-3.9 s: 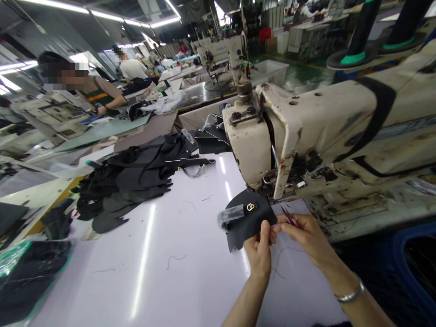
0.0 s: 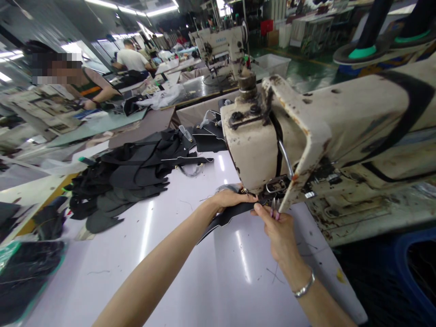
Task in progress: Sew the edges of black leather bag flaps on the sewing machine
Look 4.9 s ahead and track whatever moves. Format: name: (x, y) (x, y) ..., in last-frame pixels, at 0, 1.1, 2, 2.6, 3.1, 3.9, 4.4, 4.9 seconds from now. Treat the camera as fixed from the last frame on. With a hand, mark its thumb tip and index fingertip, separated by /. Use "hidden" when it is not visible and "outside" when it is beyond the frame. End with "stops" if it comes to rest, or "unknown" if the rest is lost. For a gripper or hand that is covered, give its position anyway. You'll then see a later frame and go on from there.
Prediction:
black leather bag flap with wrapped handle: (227, 211) (229, 221) (278, 245) (277, 248) (271, 248) (272, 253) (273, 252) (272, 257)
pink thread snips: (275, 213) (273, 208) (288, 208) (284, 213) (283, 219) (294, 225) (296, 227) (292, 224)
left hand: (257, 202)/(260, 194) (256, 198)/(251, 190) (261, 203)/(243, 199) (267, 266)/(262, 248) (257, 246)/(258, 228) (273, 241)/(275, 237) (272, 239)/(275, 236) (268, 228)/(261, 216)
right hand: (256, 203)/(254, 212) (256, 198)/(264, 218) (263, 208)/(265, 208) (266, 227)/(270, 229) (262, 230)/(261, 228) (273, 236)/(274, 236) (272, 234)/(270, 234) (276, 224)/(281, 239)

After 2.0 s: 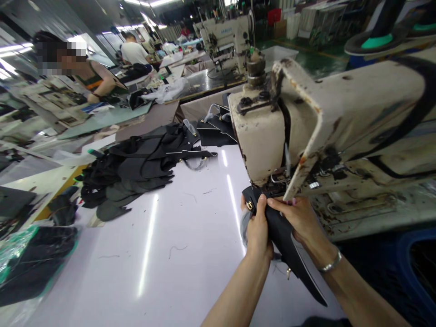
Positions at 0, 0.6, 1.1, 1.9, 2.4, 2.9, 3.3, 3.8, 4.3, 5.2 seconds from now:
black leather bag flap with wrapped handle: (279, 236) (279, 239) (273, 239) (274, 244) (274, 243) (274, 248) (276, 243) (275, 232) (271, 223) (265, 213)
pink thread snips: (291, 202) (286, 206) (285, 212) (296, 218) (297, 220) (294, 217) (300, 212) (297, 203) (292, 196) (291, 195)
left hand: (264, 196)/(245, 192) (268, 254)/(264, 238) (259, 236)/(260, 221) (275, 232)/(277, 229) (274, 231)/(277, 228) (270, 219)/(264, 209) (265, 205)/(270, 206) (262, 197)/(264, 196) (262, 192)/(259, 190) (265, 189)/(261, 184)
right hand: (266, 201)/(268, 201) (269, 218)/(272, 221) (265, 221)/(263, 220) (275, 228)/(276, 228) (274, 226)/(272, 227) (278, 216)/(282, 231) (278, 215)/(284, 230) (273, 204)/(282, 217) (273, 196)/(274, 205) (271, 192)/(274, 202)

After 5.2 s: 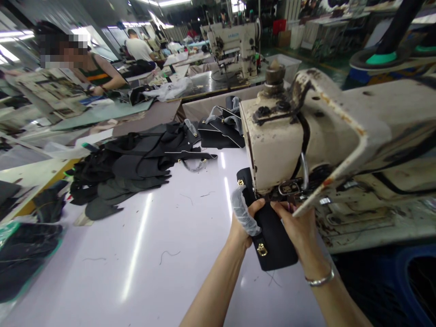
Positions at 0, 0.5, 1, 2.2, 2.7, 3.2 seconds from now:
black leather bag flap with wrapped handle: (266, 223) (261, 220) (253, 215) (245, 209) (249, 213) (259, 217)
pink thread snips: (293, 205) (288, 207) (288, 206) (281, 206) (280, 212) (289, 217)
right hand: (272, 201)/(274, 211) (270, 202)/(274, 216) (268, 200)/(272, 215) (264, 200)/(264, 212) (259, 206)/(264, 221) (263, 215)/(265, 217)

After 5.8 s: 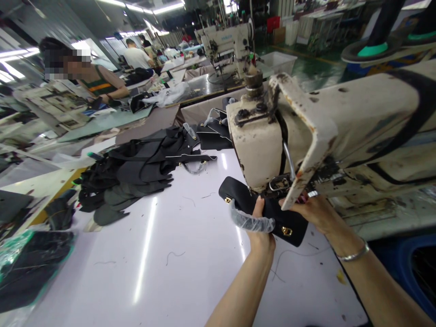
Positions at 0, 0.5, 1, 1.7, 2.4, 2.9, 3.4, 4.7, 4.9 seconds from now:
black leather bag flap with wrapped handle: hidden (260, 208) (258, 206) (254, 201) (248, 189) (241, 181) (238, 184) (237, 219) (237, 216)
pink thread snips: hidden (303, 197) (300, 204) (297, 215) (288, 206) (279, 206) (272, 204) (289, 212) (289, 209)

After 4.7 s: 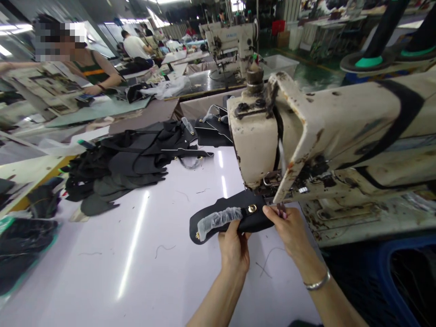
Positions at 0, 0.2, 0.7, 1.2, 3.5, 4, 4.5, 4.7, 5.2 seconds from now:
black leather bag flap with wrapped handle: (230, 215) (230, 212) (226, 212) (223, 207) (224, 206) (226, 201) (225, 199) (223, 202) (231, 232)
pink thread snips: (281, 211) (281, 208) (277, 204) (280, 213) (275, 205) (274, 205) (268, 205) (267, 205) (271, 205)
left hand: (240, 214)/(235, 213) (241, 210)/(235, 209) (244, 219)/(252, 250) (253, 206)/(246, 192) unknown
right hand: (263, 207)/(273, 223) (262, 203)/(276, 218) (259, 197)/(271, 212) (261, 206)/(272, 223) (260, 202)/(259, 216) (259, 196)/(257, 213) (255, 195)/(247, 207) (254, 195)/(247, 208) (255, 197)/(252, 206)

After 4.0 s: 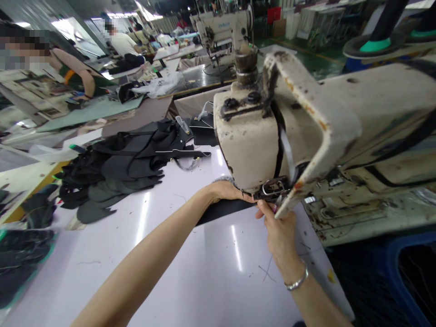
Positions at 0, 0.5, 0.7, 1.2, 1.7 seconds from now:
black leather bag flap with wrapped handle: (225, 205) (223, 202) (222, 206) (231, 237) (276, 256)
right hand: (259, 199)/(258, 216) (255, 197)/(247, 210) (254, 197)/(248, 211) (255, 199)/(252, 209) (260, 200)/(260, 206)

